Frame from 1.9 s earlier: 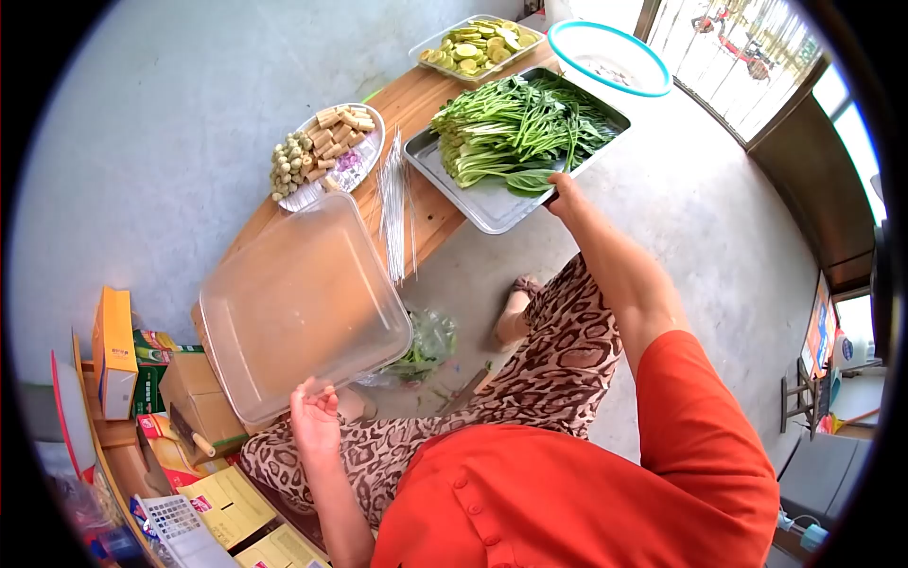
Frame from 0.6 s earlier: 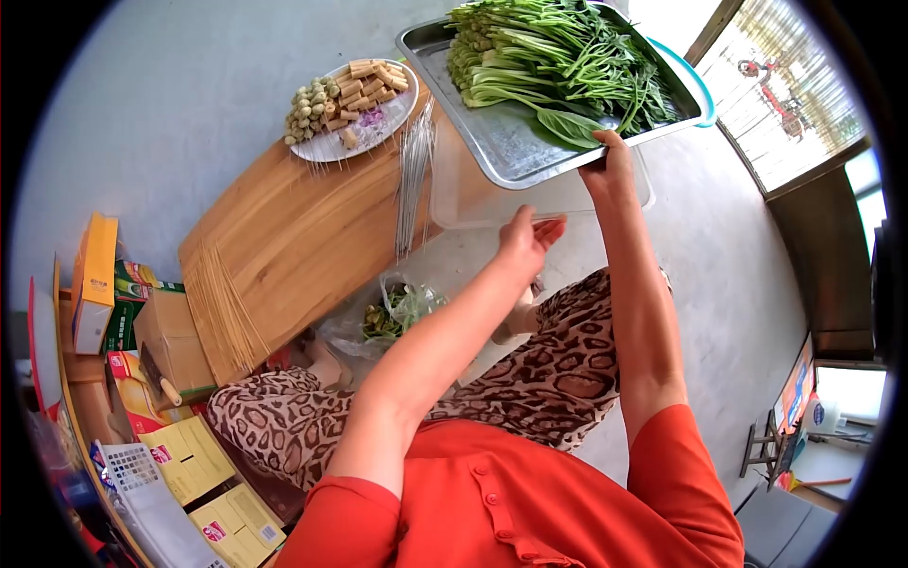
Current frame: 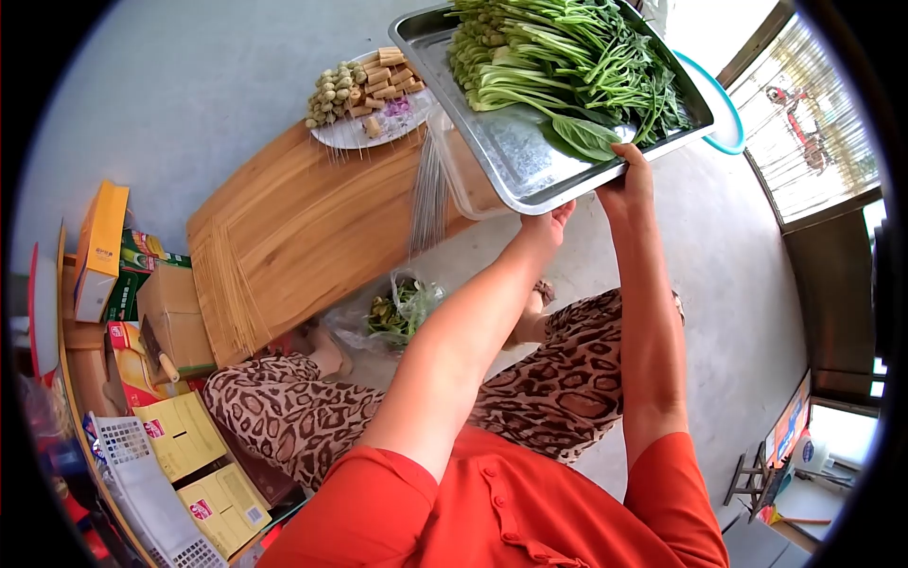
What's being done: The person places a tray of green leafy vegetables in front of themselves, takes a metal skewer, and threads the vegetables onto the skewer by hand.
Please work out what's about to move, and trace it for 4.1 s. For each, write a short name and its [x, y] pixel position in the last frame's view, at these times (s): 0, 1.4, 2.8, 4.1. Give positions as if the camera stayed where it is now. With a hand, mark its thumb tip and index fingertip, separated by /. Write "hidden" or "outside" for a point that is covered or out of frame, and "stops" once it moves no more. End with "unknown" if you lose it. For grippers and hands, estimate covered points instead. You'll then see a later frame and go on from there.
metal tray of leafy greens: [550, 88] [343, 309] [318, 263] [319, 258]
clear plastic container: [490, 163] [537, 131] stops
bundle of metal skewers: [428, 192] [428, 192] [428, 192] [430, 162]
left hand: [542, 175]/[553, 181] [287, 381]/[295, 373] [253, 348]/[253, 338] [273, 339]/[300, 323]
right hand: [614, 142]/[605, 132] [387, 362]/[387, 352] [308, 338]/[311, 337] [418, 163]/[411, 157]

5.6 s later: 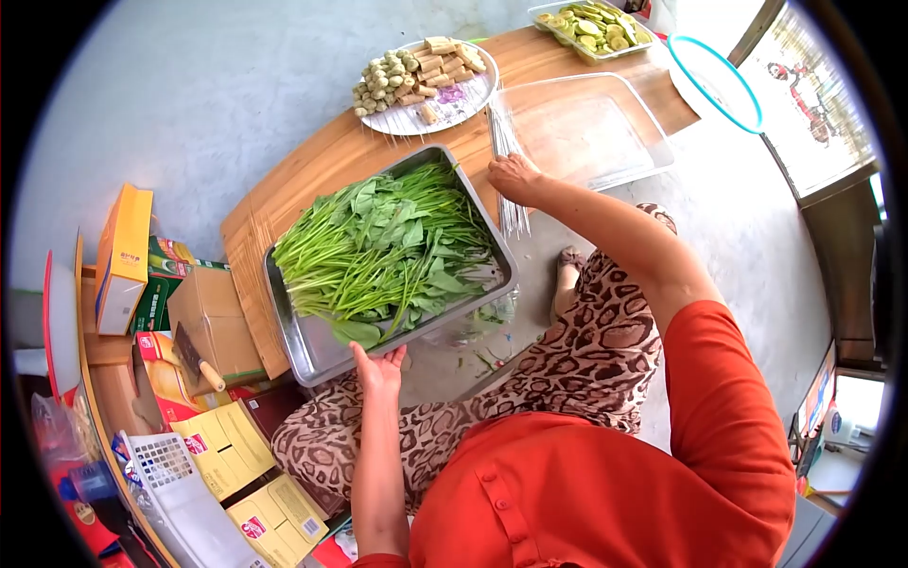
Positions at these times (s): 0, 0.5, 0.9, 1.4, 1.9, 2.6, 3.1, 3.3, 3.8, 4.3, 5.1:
metal tray of leafy greens: [389, 261] [385, 260] [386, 259] [379, 261] [379, 261] [379, 261] [380, 266] [379, 267] [390, 277] [351, 267] [371, 267]
left hand: [348, 341]/[372, 328] [350, 335]/[370, 320] [353, 333]/[380, 322] [352, 343]/[357, 333] [306, 319]/[310, 312] [322, 342]/[329, 334] [378, 336]/[392, 342] [378, 337]/[392, 342] [374, 358]/[386, 358] [234, 290]/[238, 300] [339, 193]/[337, 188]
right hand: [501, 183]/[501, 185] [494, 213]/[484, 207] [520, 240]/[520, 240] [437, 226]/[434, 213] [360, 241]/[349, 217] [353, 189]/[352, 174] [310, 201]/[321, 192] [305, 216]/[320, 204] [317, 212]/[342, 198] [395, 156]/[400, 169] [417, 332]/[416, 333]

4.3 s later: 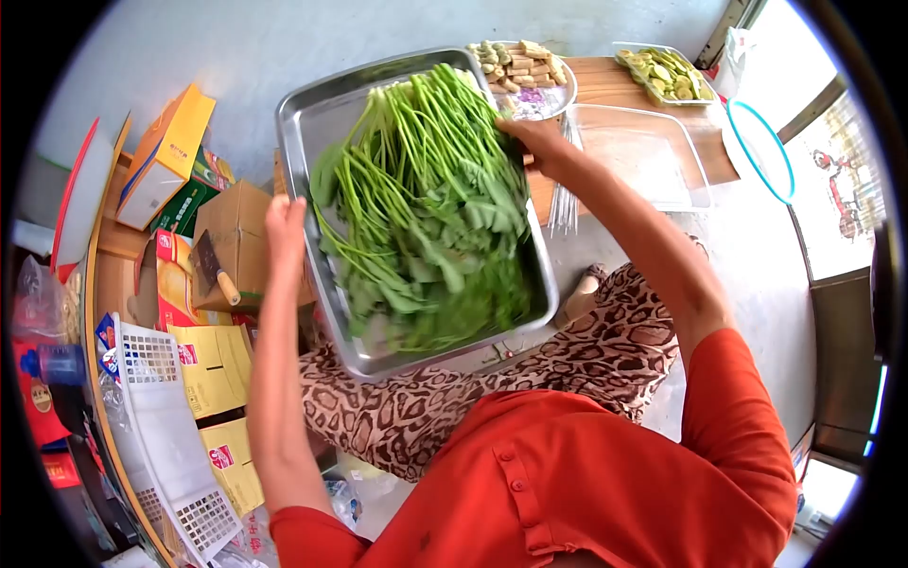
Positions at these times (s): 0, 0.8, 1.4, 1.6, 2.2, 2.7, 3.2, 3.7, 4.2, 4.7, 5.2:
thin metal skewer: hidden hidden hidden hidden hidden hidden [571, 212] [520, 293] [547, 246] [519, 250] [512, 259]
handful of leafy green stems: hidden hidden hidden hidden hidden hidden hidden hidden hidden [414, 203] [395, 209]
left hand: [300, 196]/[298, 209] [416, 147]/[414, 143] [410, 150]/[408, 138] [406, 168]/[403, 154] [430, 280]/[430, 265] [482, 323]/[483, 312] [487, 322]/[490, 313] [524, 310]/[536, 306] [509, 298]/[515, 291] [448, 208]/[442, 179] [422, 188]/[417, 180]
right hand: [496, 123]/[494, 137] [468, 285]/[464, 288] [454, 280]/[449, 283] [460, 286]/[453, 289] [576, 230]/[574, 234] [570, 227]/[572, 232] [569, 243]/[568, 246] [532, 374]/[532, 377] [554, 235]/[539, 243] [532, 238]/[519, 248] [528, 244]/[515, 254]

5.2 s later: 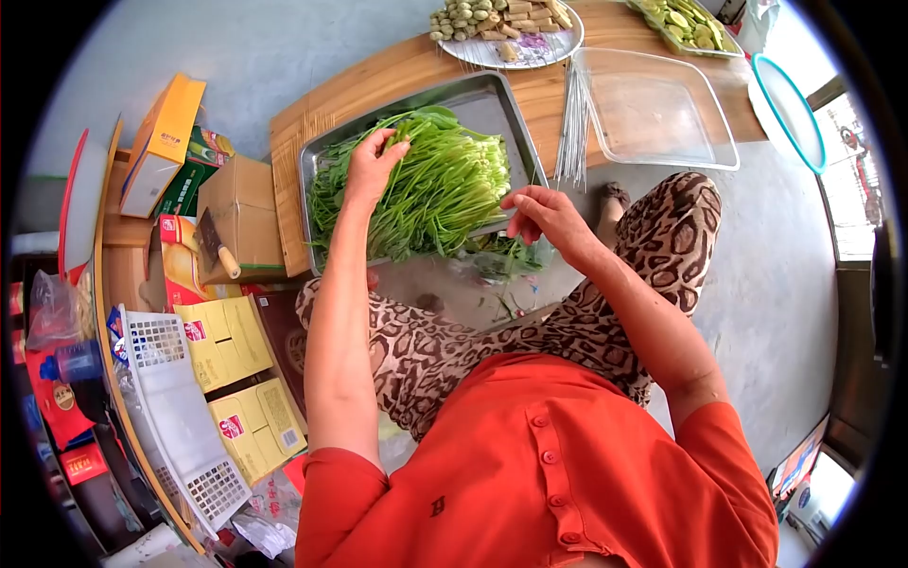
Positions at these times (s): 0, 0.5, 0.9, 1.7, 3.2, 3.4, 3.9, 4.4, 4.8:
thin metal skewer: [502, 214] [493, 221] [420, 203] [475, 225] [495, 272] [486, 270] [488, 291] stops
handful of leafy green stems: [377, 168] [330, 182] [327, 196] [379, 273] [416, 301] stops
left hand: [405, 144]/[400, 135] [300, 144]/[305, 140] [286, 176]/[287, 167] [328, 219]/[341, 214] [397, 260]/[398, 249] [397, 258]/[399, 245] [420, 252]/[417, 244] [423, 256]/[419, 248] [429, 260]/[424, 254]
right hand: [519, 197]/[506, 209] [505, 208]/[496, 218] [400, 184]/[395, 166] [454, 203]/[441, 208] [466, 218]/[448, 242] [462, 266]/[443, 253] [464, 285]/[447, 278] stops

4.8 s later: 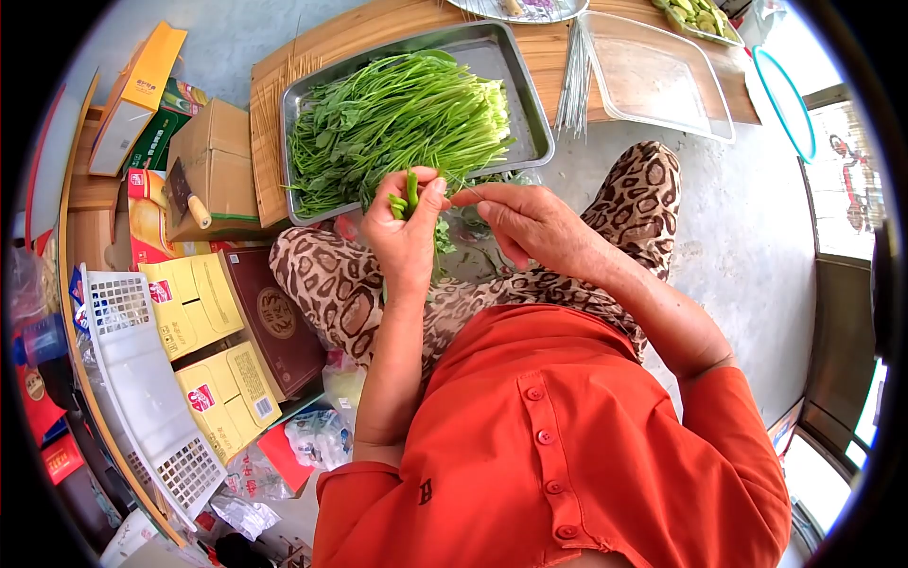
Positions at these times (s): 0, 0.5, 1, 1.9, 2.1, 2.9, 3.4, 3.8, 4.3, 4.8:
thin metal skewer: [508, 216] [536, 199] [554, 176] [529, 221] [530, 221] [526, 220] [527, 222] [529, 219] [532, 212] [553, 190]
handful of leafy green stems: [426, 224] [451, 230] [419, 234] [440, 222] [440, 223] [436, 225] [431, 226] [434, 224] [455, 219] [425, 231]
left hand: [439, 182]/[433, 176] [463, 191]/[469, 193] [427, 176]/[436, 172] [439, 173]/[428, 164] [442, 171]/[432, 166] [443, 175]/[433, 169] [443, 179]/[437, 177] [465, 193]/[458, 187] [490, 201]/[478, 189] [440, 184]/[445, 173]
right hand: [484, 206]/[459, 206] [487, 177]/[485, 179] [504, 164]/[509, 166] [501, 202]/[489, 206] [499, 207]/[490, 208] [499, 206]/[490, 209] [499, 207]/[491, 213] [497, 204]/[489, 210] [481, 191]/[483, 188] [501, 169]/[510, 175]

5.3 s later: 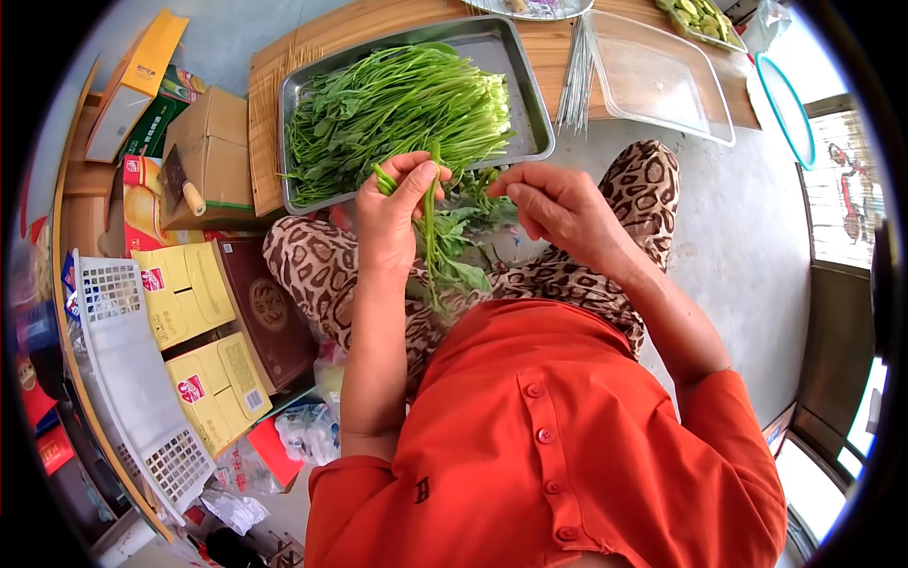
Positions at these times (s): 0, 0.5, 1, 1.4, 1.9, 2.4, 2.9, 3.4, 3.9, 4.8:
thin metal skewer: [543, 199] [532, 207] [531, 209] [533, 206] [529, 197] [566, 171] [546, 189] [532, 206] stops
handful of leafy green stems: [427, 220] [429, 217] [424, 221] [425, 210] [451, 197] [416, 217] [432, 216] [430, 208] [430, 209] [422, 217]
left hand: [431, 164]/[430, 157] [439, 162]/[435, 155] [438, 163]/[432, 156] [462, 177]/[455, 166] [472, 175]/[463, 166] [418, 172]/[422, 149] [444, 159]/[444, 152] [433, 156]/[439, 152] [433, 157]/[439, 150] [436, 169]/[440, 166]
right hand: [516, 188]/[502, 198] [508, 194]/[497, 205] [509, 193]/[495, 203] [500, 188]/[490, 196] [481, 177]/[485, 170] [524, 147]/[528, 157] [517, 166]/[502, 178] [510, 194]/[497, 202] [509, 196]/[496, 204] [509, 202]/[499, 213]

